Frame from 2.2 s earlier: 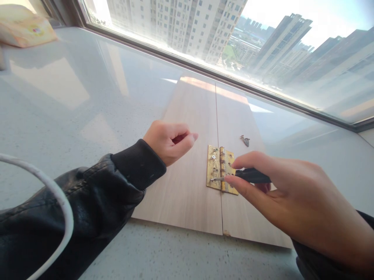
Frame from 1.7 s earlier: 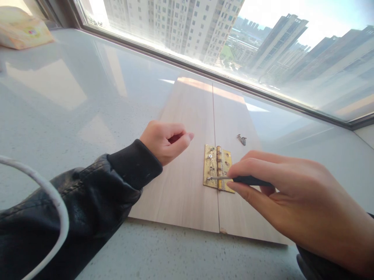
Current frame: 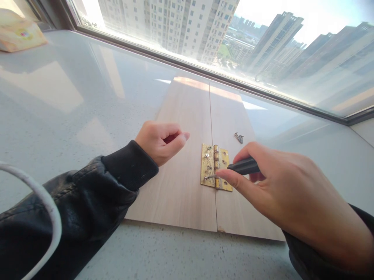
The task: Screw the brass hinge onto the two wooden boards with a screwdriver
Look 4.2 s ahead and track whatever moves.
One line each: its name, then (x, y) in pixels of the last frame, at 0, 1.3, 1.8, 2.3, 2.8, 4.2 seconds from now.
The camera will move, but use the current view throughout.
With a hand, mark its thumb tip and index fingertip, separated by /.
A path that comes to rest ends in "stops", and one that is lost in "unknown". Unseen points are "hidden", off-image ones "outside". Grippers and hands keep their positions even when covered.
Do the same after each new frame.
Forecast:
right hand: (224, 171)/(239, 167) (229, 177)/(229, 173) (235, 176)/(218, 160) (226, 172)/(228, 162) (235, 178)/(216, 151) (231, 175)/(221, 160)

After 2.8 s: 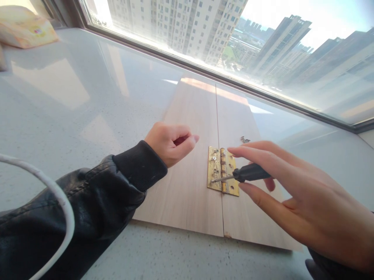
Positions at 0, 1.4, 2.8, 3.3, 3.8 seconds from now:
right hand: (246, 184)/(228, 155) (242, 181)/(232, 164) (240, 180)/(237, 171) (247, 186)/(233, 165) (245, 182)/(244, 176)

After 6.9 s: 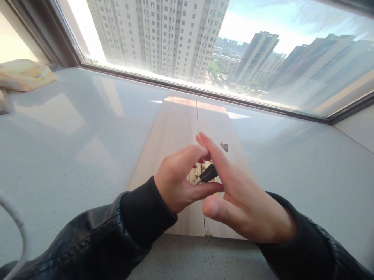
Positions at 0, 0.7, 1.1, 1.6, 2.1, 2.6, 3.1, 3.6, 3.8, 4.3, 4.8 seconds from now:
black-handled screwdriver: (206, 176) (207, 170) (213, 172) (214, 176) (217, 179) (211, 175) (208, 167) (198, 171) stops
small silver screw: hidden hidden hidden hidden hidden (229, 147) (230, 149) (230, 151) (226, 151) (219, 154) (213, 159)
left hand: (222, 187)/(211, 165) (220, 179)/(214, 168) (224, 183)/(221, 171) (226, 188)/(225, 174) (227, 193)/(231, 179) (224, 186)/(224, 172) (217, 175)/(221, 165) (207, 155)/(205, 153) (207, 156)/(206, 155) stops

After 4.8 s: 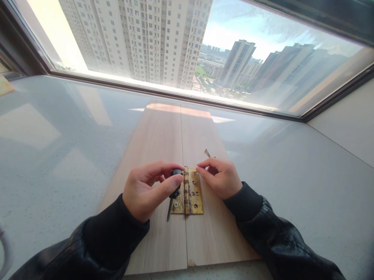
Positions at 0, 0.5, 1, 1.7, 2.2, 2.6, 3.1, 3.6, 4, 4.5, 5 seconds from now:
right hand: (199, 169)/(198, 170) (196, 176)/(195, 177) (199, 168)/(197, 168) (196, 174)/(197, 176) (198, 170)/(196, 170) (199, 170)/(196, 169) (198, 177)/(192, 175) (197, 169)/(195, 169) (194, 177)/(197, 180) (198, 169)/(196, 170) (198, 169)/(194, 171)

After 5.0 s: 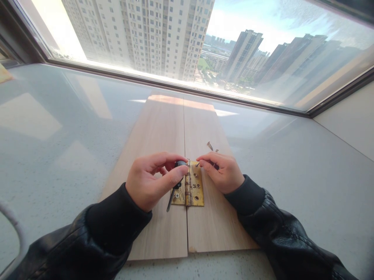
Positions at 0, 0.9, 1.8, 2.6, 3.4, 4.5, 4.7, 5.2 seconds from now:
black-handled screwdriver: (176, 184) (177, 182) (214, 149) (213, 151) (212, 152) (212, 155) (215, 155) (218, 158)
left hand: (186, 167)/(186, 164) (189, 169)/(187, 162) (165, 146)/(169, 166) (167, 147)/(170, 167) (169, 147)/(171, 168) (172, 148)/(173, 170) stops
right hand: (201, 162)/(197, 163) (198, 164)/(198, 163) (217, 145)/(220, 140) (221, 152)/(212, 139) (214, 152)/(207, 145) (218, 157)/(213, 150) (214, 156)/(214, 149) (216, 163)/(222, 159)

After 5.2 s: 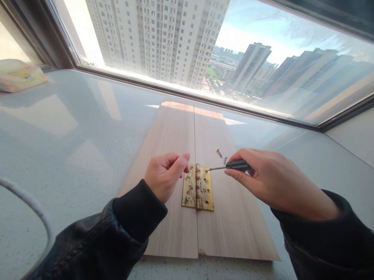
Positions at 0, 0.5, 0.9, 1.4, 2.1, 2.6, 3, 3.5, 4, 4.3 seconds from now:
black-handled screwdriver: (230, 166) (227, 160) (226, 163) (226, 163) (229, 161) (225, 162) stops
right hand: (228, 170)/(234, 167) (227, 167)/(224, 157) (223, 164)/(226, 161) (224, 163)/(223, 157) (224, 165)/(224, 155) (224, 164)/(222, 163) (223, 165)/(221, 156) (226, 160)/(229, 159) (223, 163)/(220, 158) (222, 161)/(225, 161)

